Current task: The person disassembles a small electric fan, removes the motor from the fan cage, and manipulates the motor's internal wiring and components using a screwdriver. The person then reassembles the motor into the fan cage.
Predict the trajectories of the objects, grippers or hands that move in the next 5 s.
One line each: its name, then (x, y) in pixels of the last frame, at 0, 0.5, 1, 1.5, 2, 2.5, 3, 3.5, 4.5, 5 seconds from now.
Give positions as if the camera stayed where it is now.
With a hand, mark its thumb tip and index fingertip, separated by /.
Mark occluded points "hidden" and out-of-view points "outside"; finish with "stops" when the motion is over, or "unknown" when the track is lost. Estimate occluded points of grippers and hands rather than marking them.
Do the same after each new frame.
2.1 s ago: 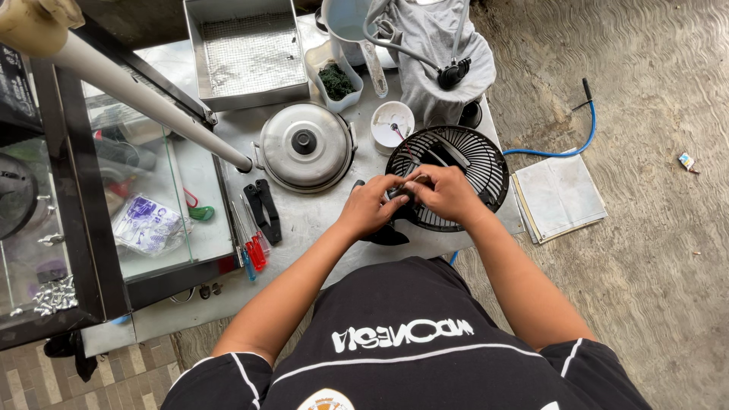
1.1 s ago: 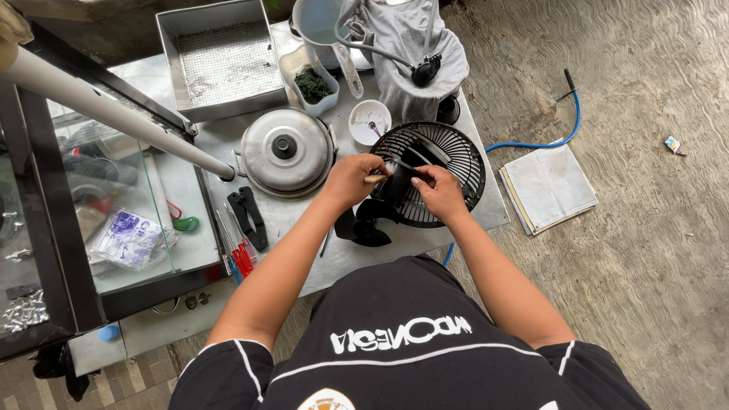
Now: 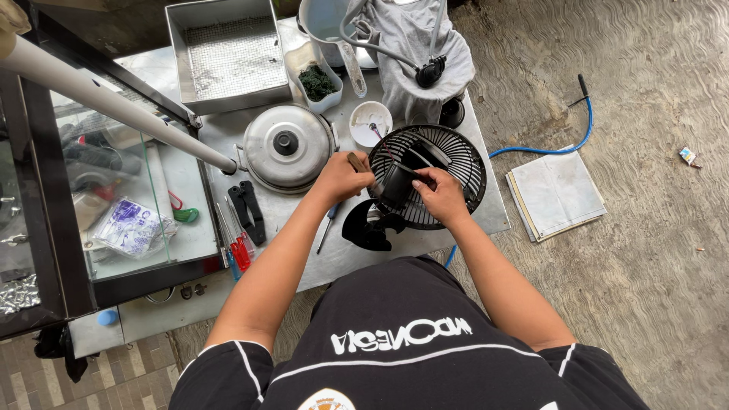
small wooden-handled paintbrush: (359, 167) (364, 168) (367, 182) (360, 178) (369, 188) (360, 188) (367, 189) (360, 184) (378, 187) (384, 188)
left hand: (373, 178)/(366, 177) (375, 181)/(371, 179) (374, 192)/(373, 189) (369, 184)/(365, 181) (378, 193)/(372, 190) (369, 190)/(360, 189) (377, 190)/(370, 191) (369, 183)/(364, 183) (387, 190)/(382, 186) (392, 192)/(390, 188)

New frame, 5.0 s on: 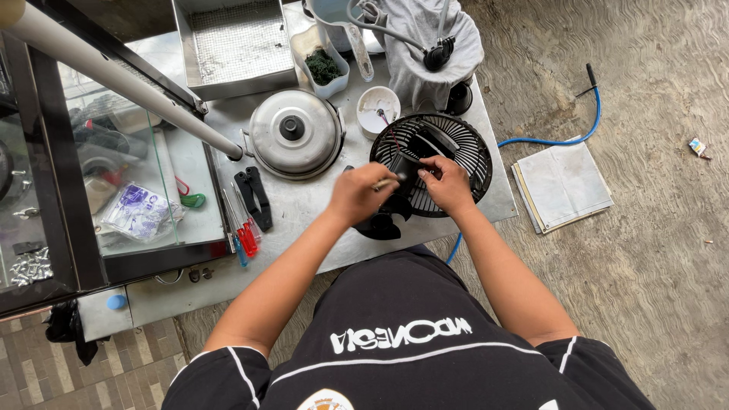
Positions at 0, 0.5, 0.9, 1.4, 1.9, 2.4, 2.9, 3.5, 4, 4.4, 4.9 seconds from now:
small wooden-handled paintbrush: (386, 182) (377, 174) (367, 161) (365, 158) (405, 174) (408, 184) (400, 179) (404, 173) (381, 169) (396, 172) (405, 176)
left hand: (394, 186)/(392, 182) (386, 176)/(382, 170) (379, 158)/(379, 147) (375, 155)/(373, 145) (414, 175)/(414, 163) (411, 186)/(419, 167) (395, 181)/(411, 166) (396, 182)/(412, 166) (373, 173)/(388, 158) (383, 180)/(402, 165) (392, 181)/(410, 168)

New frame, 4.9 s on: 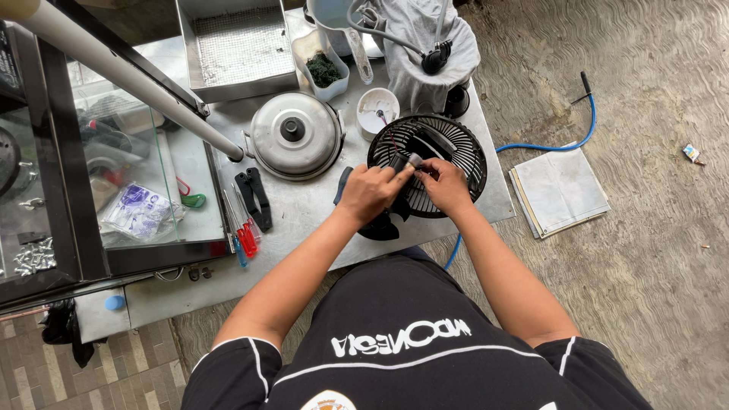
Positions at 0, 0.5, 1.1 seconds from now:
small wooden-handled paintbrush: (406, 173) (398, 179) (411, 191)
left hand: (393, 179)/(410, 165) (390, 182)/(406, 168) (405, 194)/(424, 179)

